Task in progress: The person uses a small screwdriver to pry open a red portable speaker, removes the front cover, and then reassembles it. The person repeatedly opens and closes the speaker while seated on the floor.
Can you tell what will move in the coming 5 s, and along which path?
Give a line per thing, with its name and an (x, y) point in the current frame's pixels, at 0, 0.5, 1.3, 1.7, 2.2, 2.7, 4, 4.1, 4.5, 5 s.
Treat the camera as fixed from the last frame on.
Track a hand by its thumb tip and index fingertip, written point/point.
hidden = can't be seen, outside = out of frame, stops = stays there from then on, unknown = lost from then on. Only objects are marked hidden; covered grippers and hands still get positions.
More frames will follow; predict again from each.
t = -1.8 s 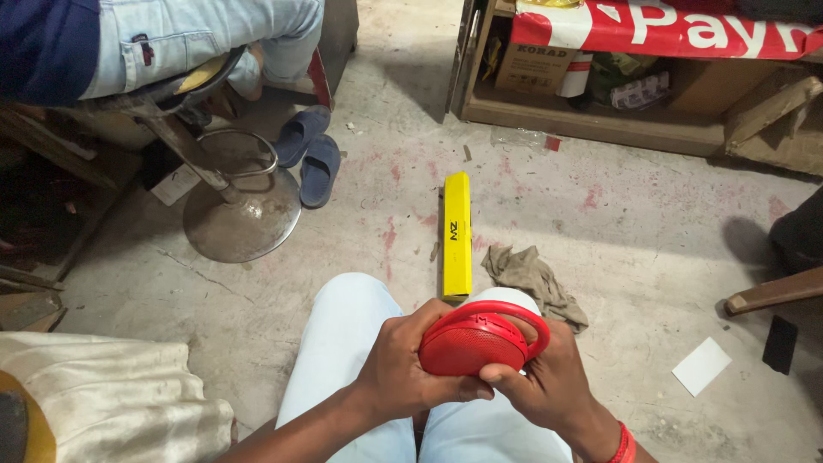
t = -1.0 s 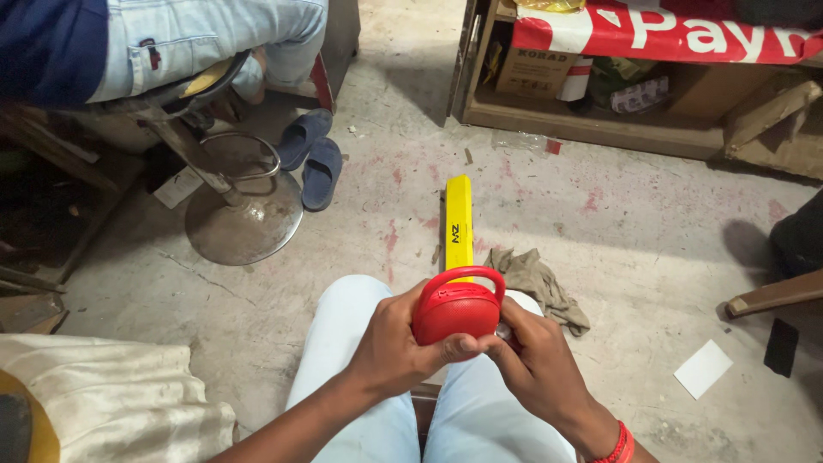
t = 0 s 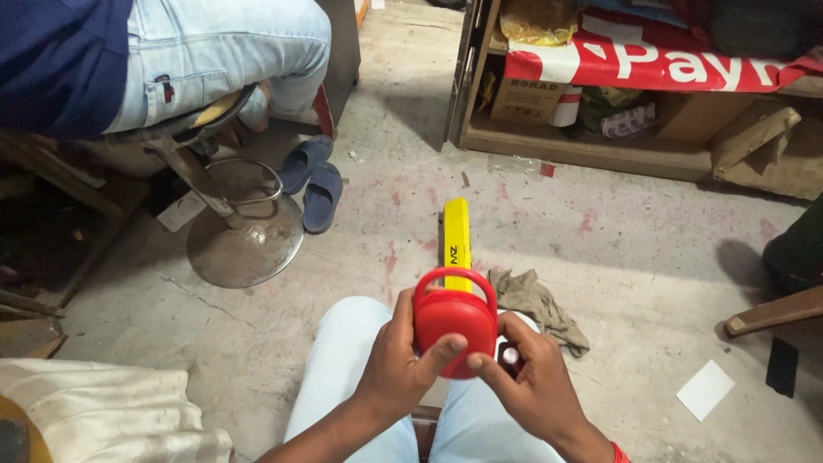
red portable speaker: (454, 328) (450, 321) (444, 372) (436, 386) (437, 384) (463, 358) (463, 348) (462, 348) stops
small red screwdriver with white cap: (511, 359) (514, 352) (487, 376) (482, 382) (476, 390) (505, 365) (524, 374) (525, 375) (526, 374) (518, 381)
left hand: (465, 339)/(439, 296) (458, 323)/(432, 294) (429, 304)/(464, 350) (423, 307)/(458, 367) (416, 307)/(463, 347) (448, 334)/(471, 298) (456, 375)/(464, 294) (451, 377)/(464, 293) (451, 390)/(458, 286) (444, 361)/(459, 300)
right hand: (470, 355)/(479, 333) (465, 351)/(483, 335) (437, 458)/(459, 298) (438, 457)/(450, 308) (432, 443)/(452, 303) (451, 424)/(488, 282) (462, 424)/(485, 294) (461, 425)/(484, 295) (461, 419)/(483, 295) (455, 426)/(472, 303)

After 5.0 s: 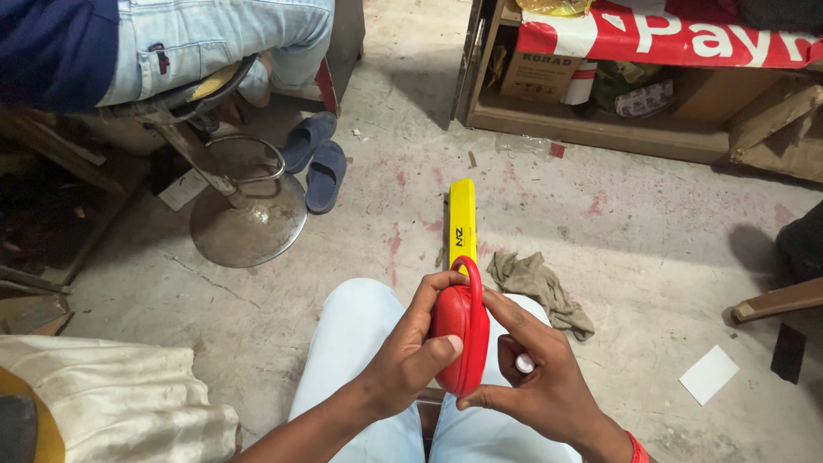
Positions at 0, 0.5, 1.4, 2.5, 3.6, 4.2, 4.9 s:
red portable speaker: (462, 334) (459, 338) (458, 328) (467, 317) (489, 306) (487, 312) (487, 313)
small red screwdriver with white cap: (523, 365) (519, 369) (517, 366) (543, 339) (535, 369) (528, 368) (527, 363)
left hand: (449, 344)/(464, 283) (450, 352)/(468, 291) (463, 342)/(463, 286) (486, 349)/(467, 285) (497, 369)/(465, 258) (483, 370)/(477, 265) (468, 336)/(475, 287)
right hand: (459, 408)/(478, 286) (456, 413)/(474, 290) (458, 390)/(476, 287) (487, 331)/(485, 303) (533, 287)/(518, 316) (530, 288)/(506, 320) (522, 301)/(508, 294)

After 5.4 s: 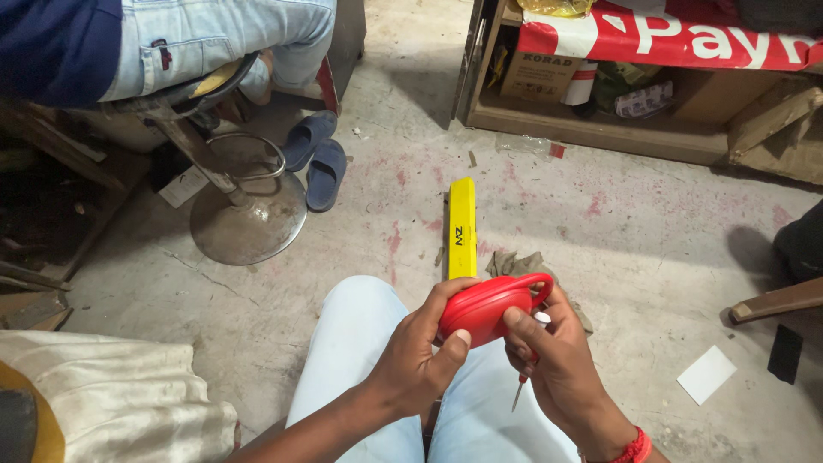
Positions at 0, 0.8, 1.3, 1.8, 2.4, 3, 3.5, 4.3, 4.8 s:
red portable speaker: (489, 311) (491, 314) (459, 304) (464, 311) (462, 312) (460, 313) (448, 301) (465, 319) (461, 318)
small red screwdriver with white cap: (530, 356) (548, 338) (525, 336) (509, 350) (509, 351) (508, 353) (514, 348) (514, 342) (507, 348)
left hand: (466, 335)/(472, 284) (475, 338)/(475, 296) (442, 292)/(462, 287) (459, 310)/(467, 294) (448, 293)/(457, 299) (445, 291)/(456, 299) (476, 318)/(445, 278) (465, 325)/(481, 297) (470, 303)/(473, 304)
right hand: (513, 312)/(513, 289) (498, 323)/(525, 284) (484, 327)/(484, 312) (461, 347)/(470, 349) (466, 346)/(470, 341) (462, 350)/(469, 346) (467, 346)/(485, 336) (448, 394)/(505, 249) (448, 384)/(480, 266)

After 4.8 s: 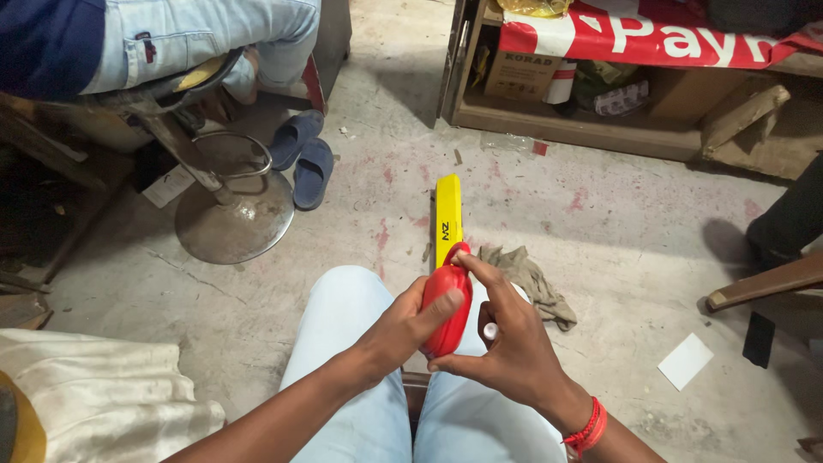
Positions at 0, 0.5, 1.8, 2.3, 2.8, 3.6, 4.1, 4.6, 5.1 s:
left hand: (455, 290)/(459, 294) (450, 297)/(477, 292) (477, 367)/(457, 252) (467, 369)/(449, 254) (463, 371)/(447, 255) (465, 376)/(446, 257) (463, 377)/(445, 260) (467, 374)/(445, 254) (466, 382)/(445, 257)
right hand: (435, 370)/(464, 254) (432, 376)/(459, 256) (449, 354)/(476, 252) (449, 361)/(471, 254) (451, 364)/(462, 256) (446, 365)/(462, 260) (447, 368)/(458, 263) (450, 365)/(462, 257) (445, 370)/(464, 254)

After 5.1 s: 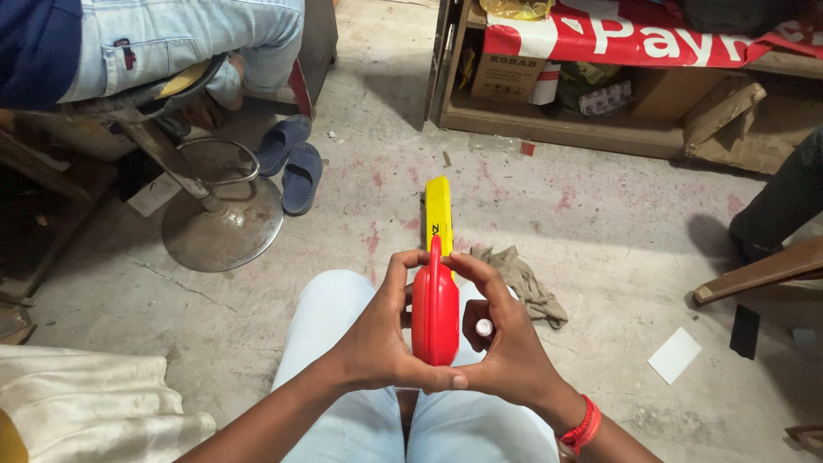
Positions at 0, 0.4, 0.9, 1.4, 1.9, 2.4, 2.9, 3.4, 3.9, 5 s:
red portable speaker: (435, 311) (432, 315) (435, 315) (436, 304) (435, 308) (438, 311) (438, 312) (439, 312) (436, 311) (441, 287)
left hand: (457, 384)/(434, 259) (455, 385)/(431, 261) (455, 387)/(432, 259) (456, 376)/(433, 254) (458, 384)/(431, 259) (459, 389)/(438, 257) (459, 391)/(438, 256) (460, 386)/(440, 257) (457, 380)/(437, 260) (431, 296)/(401, 237)
right hand: (437, 372)/(453, 256) (433, 380)/(449, 258) (438, 375)/(458, 246) (442, 369)/(463, 248) (440, 368)/(457, 250) (439, 375)/(458, 250) (433, 377)/(446, 257) (434, 374)/(448, 261) (431, 368)/(450, 260) (449, 337)/(460, 264)

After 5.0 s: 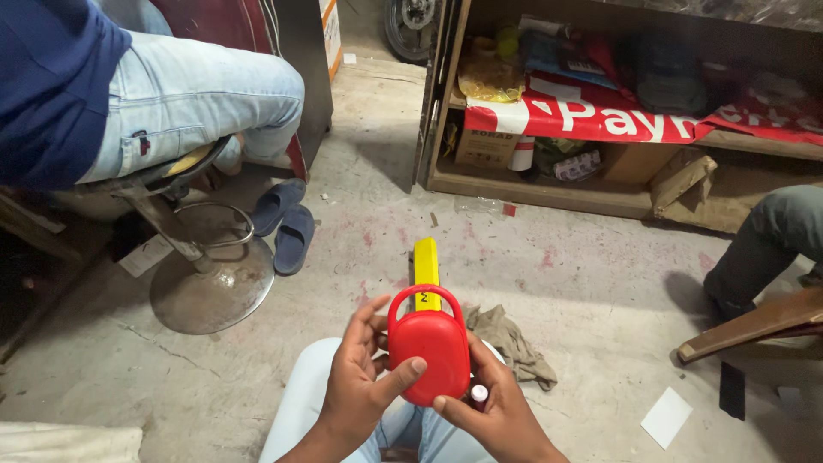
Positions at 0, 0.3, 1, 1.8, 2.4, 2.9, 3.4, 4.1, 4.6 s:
red portable speaker: (428, 352) (428, 367) (419, 358) (437, 349) (433, 370) (433, 384) (420, 381) (420, 393) (418, 387)
small red screwdriver with white cap: (478, 395) (477, 396) (484, 391) (489, 396) (479, 409) (480, 416) (504, 419) (492, 429) (482, 434)
left hand: (418, 362)/(390, 302) (423, 386)/(421, 347) (428, 387)/(427, 345) (420, 381)/(427, 326) (432, 407)/(430, 342) (419, 377)/(445, 357) (391, 352)/(446, 361) (409, 403)/(449, 364) (416, 408)/(447, 363)
right hand: (437, 405)/(446, 328) (441, 397)/(451, 335) (446, 385)/(450, 342) (450, 398)/(460, 332) (455, 391)/(459, 329) (422, 449)/(454, 332) (434, 432)/(469, 341) (431, 433)/(456, 367) (430, 427)/(448, 373)

